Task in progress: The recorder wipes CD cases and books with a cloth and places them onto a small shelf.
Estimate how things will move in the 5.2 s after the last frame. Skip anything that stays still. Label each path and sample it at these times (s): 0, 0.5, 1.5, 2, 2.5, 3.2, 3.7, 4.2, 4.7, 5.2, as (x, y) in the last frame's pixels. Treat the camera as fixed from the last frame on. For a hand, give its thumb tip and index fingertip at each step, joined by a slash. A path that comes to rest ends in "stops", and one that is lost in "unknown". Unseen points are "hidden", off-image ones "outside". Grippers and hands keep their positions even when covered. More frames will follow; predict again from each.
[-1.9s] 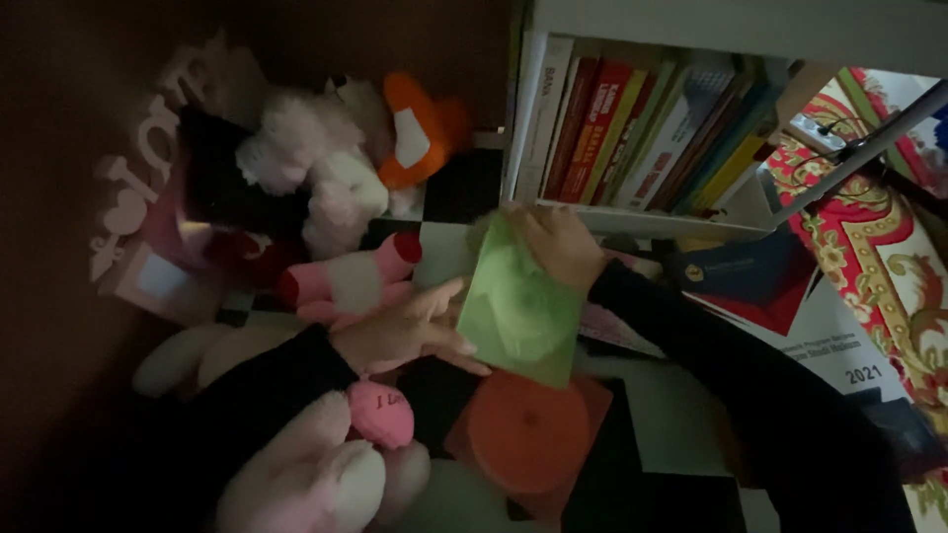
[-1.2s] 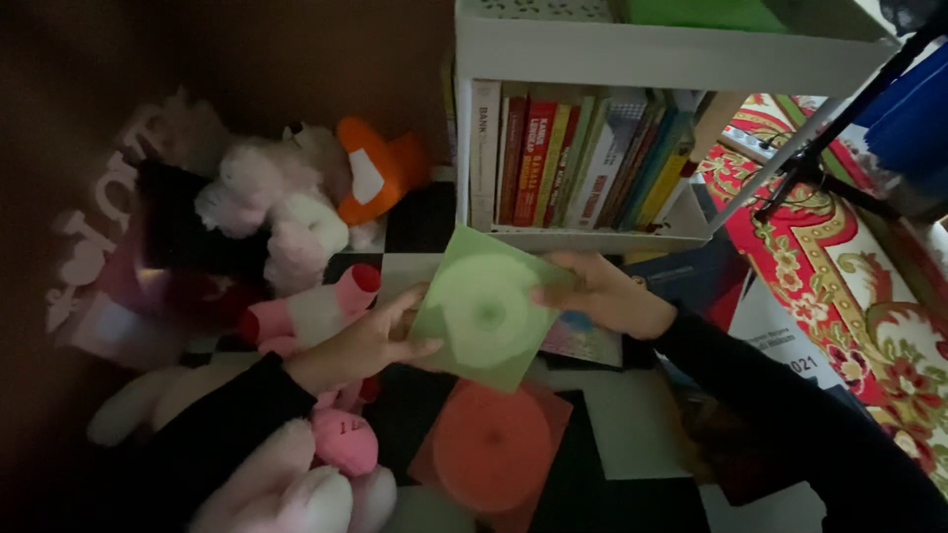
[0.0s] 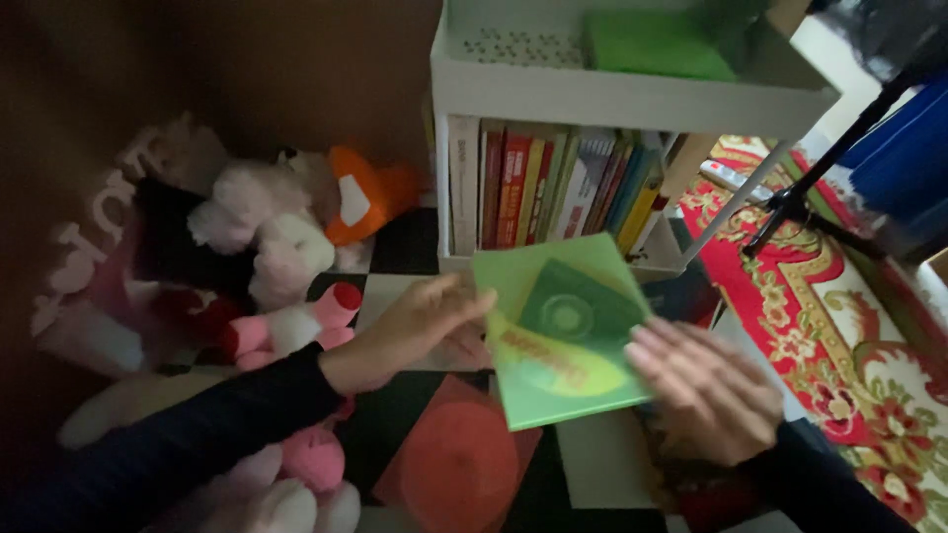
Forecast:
green CD case: (564, 327) (752, 56) (651, 72) (641, 64) (639, 57) (645, 52) (645, 61) (656, 69) hidden hidden
left hand: (480, 295)/(490, 303) (535, 111)/(545, 96) (608, 81)/(604, 38) (585, 77)/(584, 34) (560, 70)/(565, 47) (558, 64)/(554, 67) (563, 61)/(560, 63) (567, 71)/(550, 75) (495, 286)/(497, 255) (470, 408)/(450, 372)
right hand: (648, 355)/(642, 339) (872, 117)/(872, 94) (709, 96)/(721, 78) (699, 94)/(715, 59) (705, 85)/(720, 59) (721, 72)/(731, 61) (716, 81)/(721, 66) (730, 83)/(734, 78) (649, 246)/(662, 215) (534, 465)/(533, 407)

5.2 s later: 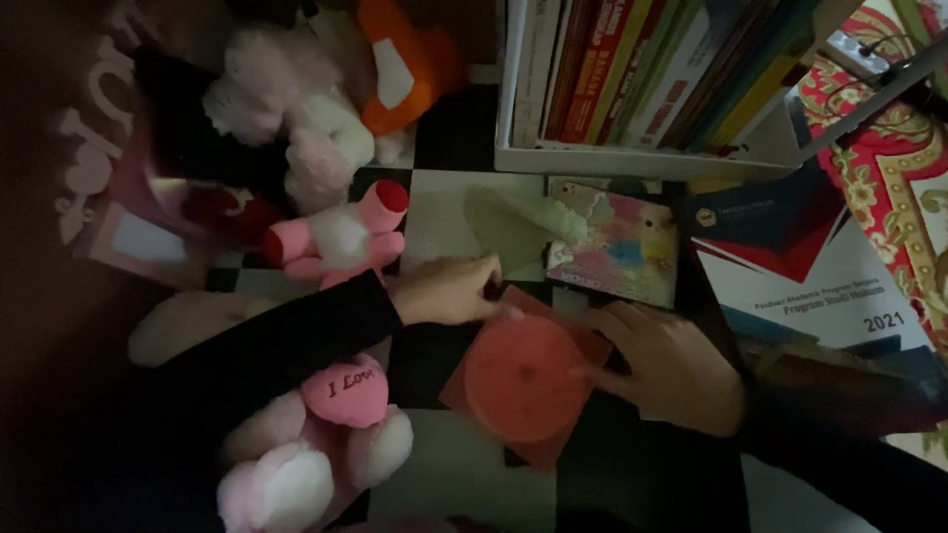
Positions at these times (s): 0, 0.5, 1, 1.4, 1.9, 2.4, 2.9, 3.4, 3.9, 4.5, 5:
red CD case: (526, 376) (525, 370) (521, 321) (527, 314) (426, 172) (491, 238) (493, 260) (503, 244) (511, 250) (482, 265) (488, 311)
pale wiping cloth: (518, 222) (518, 222) (518, 222) (518, 222) (518, 222) (580, 210) (540, 238) (474, 276) (562, 230) (528, 217) (527, 219)
left hand: (514, 318)/(489, 280) (513, 339)/(501, 287) (523, 276)/(521, 237) (528, 294)/(530, 255) (408, 171)/(396, 152) (445, 207)/(449, 200) (462, 210)/(473, 204) (470, 218)/(491, 207) (458, 218)/(463, 203) (449, 200)/(485, 189) (455, 215)/(476, 192)
right hand: (584, 378)/(583, 320) (567, 403)/(586, 321) (602, 306)/(605, 303) (619, 283)/(630, 302) (616, 224)/(615, 213) (589, 204)/(594, 195) (573, 222)/(564, 197) (470, 279)/(489, 208) (557, 234)/(563, 176) (490, 276)/(480, 208) (468, 254)/(463, 187)

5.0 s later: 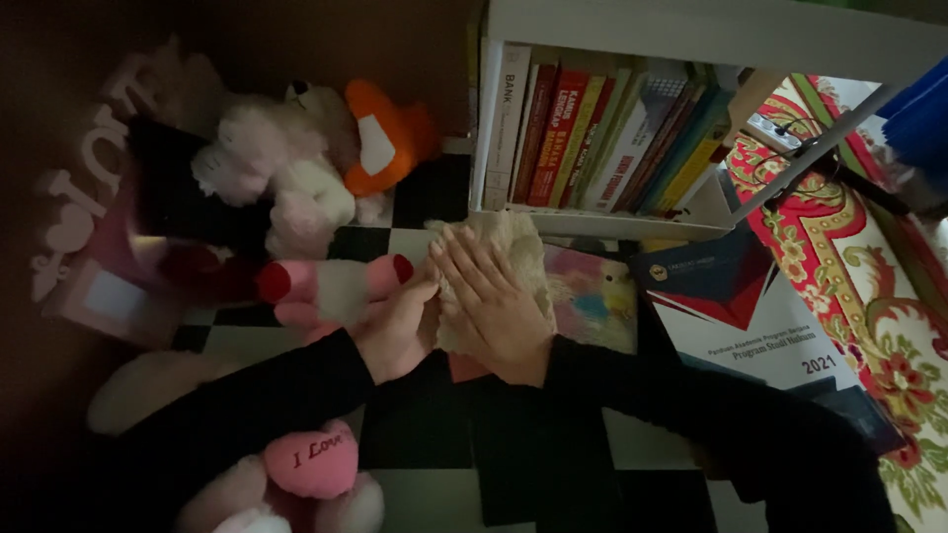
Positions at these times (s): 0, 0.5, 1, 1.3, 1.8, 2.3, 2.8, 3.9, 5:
red CD case: (468, 360) (486, 279) (517, 272) (505, 276) (486, 250) (499, 240) (511, 248) (621, 235) outside
pale wiping cloth: (501, 274) (534, 282) (568, 223) (519, 239) (573, 274) (569, 308) stops
left hand: (434, 270)/(453, 248) (430, 248)/(456, 263) (476, 288)/(479, 250) (460, 300)/(468, 252) (441, 267)/(443, 229) (439, 264)/(444, 219) (453, 266)/(458, 228) (566, 261)/(558, 183) outside
right hand: (448, 307)/(442, 245) (532, 314)/(518, 264) (563, 235)/(564, 211) (483, 277)/(476, 233) (533, 330)/(527, 259) (588, 247)/(588, 203) (576, 265)/(566, 251) (693, 262)/(696, 241) outside

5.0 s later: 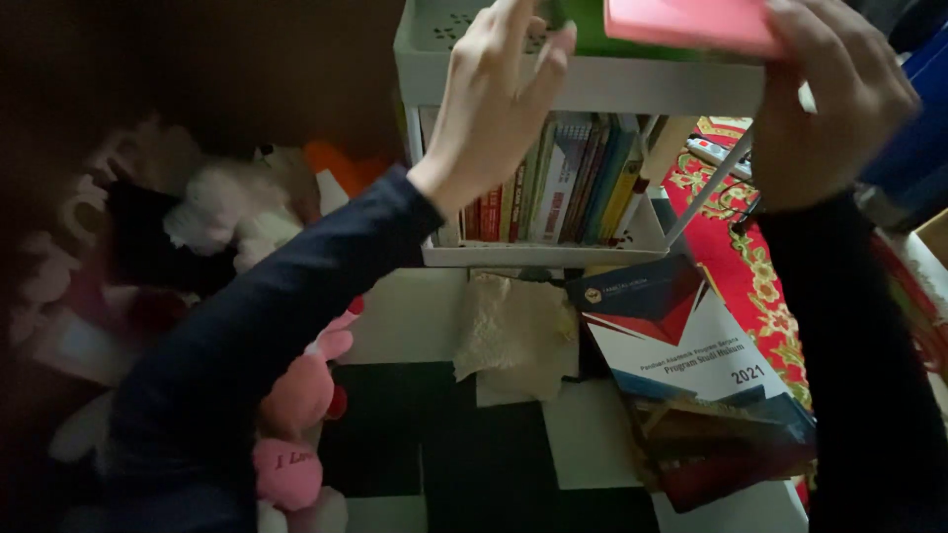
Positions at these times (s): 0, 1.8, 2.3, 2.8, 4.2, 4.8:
red CD case: (693, 22) (652, 12) (653, 14) (656, 19) hidden hidden
left hand: (565, 42)/outside (555, 29)/(551, 39) (542, 48)/(548, 31) unknown
right hand: (795, 64)/(787, 29) (697, 42)/(709, 18) (679, 70)/(691, 43) (685, 61)/(697, 26) (515, 473)/(516, 402) (511, 377)/(484, 348)

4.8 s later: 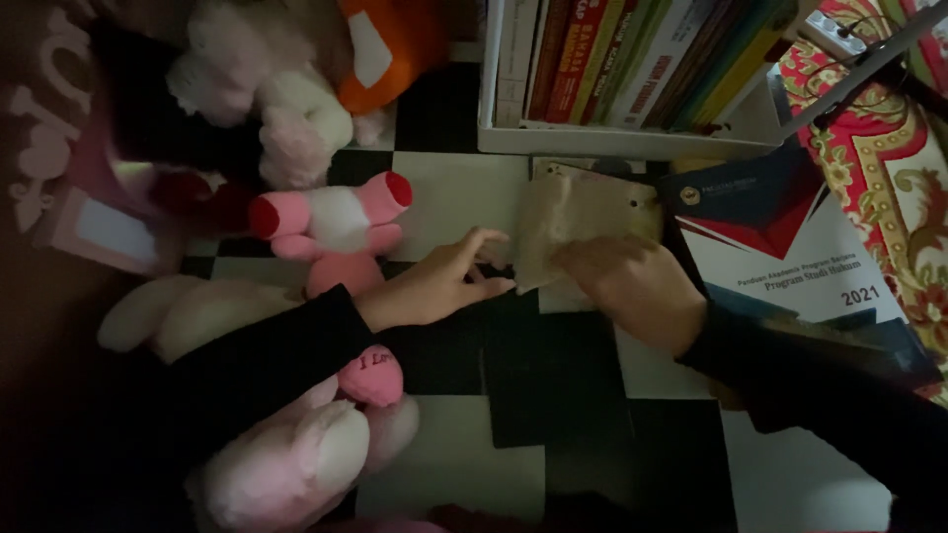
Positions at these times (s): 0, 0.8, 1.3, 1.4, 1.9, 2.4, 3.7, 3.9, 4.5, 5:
pale wiping cloth: (578, 227) (444, 271) (433, 227) (436, 226) (464, 259) (464, 259) (464, 259) (464, 259) (638, 216) (515, 231)
multicolored CD case with black back: hidden (599, 224) (599, 224) (599, 224) (597, 237) (573, 245) (391, 122) (376, 126) (492, 210) (505, 242)
left hand: (506, 293)/(506, 242) (443, 237)/(429, 212) (540, 241)/(536, 213) (541, 235)/(530, 214) (547, 253)/(535, 242) (512, 237)/(516, 213) (363, 135)/(367, 125) (344, 137)/(346, 129) (445, 207)/(460, 185) (477, 234)/(495, 219)
right hand: (584, 282)/(558, 250) (618, 236)/(621, 211) (587, 291)/(595, 211) (588, 293)/(595, 213) (591, 302)/(588, 228) (614, 224)/(630, 152) (544, 255)/(542, 229) (469, 284)/(479, 230) (669, 196)/(663, 172) (512, 263)/(507, 224)

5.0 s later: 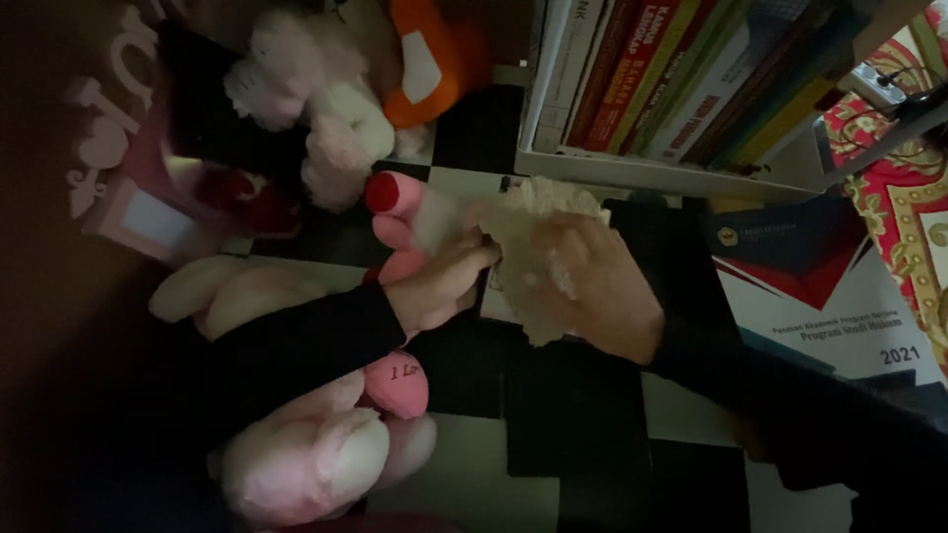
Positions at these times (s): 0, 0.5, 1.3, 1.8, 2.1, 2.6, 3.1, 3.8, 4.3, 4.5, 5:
pale wiping cloth: (536, 252) (541, 233) (516, 239) (551, 233) (540, 275) (549, 254) (572, 295) (648, 256) (636, 223) (573, 253) (602, 237)
multicolored CD case with black back: (526, 262) (540, 263) (538, 251) (528, 254) (533, 270) (535, 302) (548, 260) (571, 257) (567, 264) (550, 260) (554, 268)
left hand: (499, 252)/(518, 239) (498, 246)/(508, 244) (478, 230)/(502, 212) (476, 220)/(507, 216) (479, 251)/(500, 249) (495, 257)/(503, 260) (485, 227)/(519, 228) (516, 276)/(513, 223) (516, 269)/(514, 226) (511, 268)/(511, 227) (508, 268)/(505, 226)
right hand: (533, 284)/(531, 245) (503, 255)/(507, 183) (482, 262)/(485, 194) (514, 242)/(536, 179) (494, 328)/(500, 249) (505, 274)/(525, 196) (543, 344)/(519, 294) (653, 230)/(635, 247) (647, 230)/(617, 216) (524, 289)/(512, 222) (583, 250)/(585, 186)

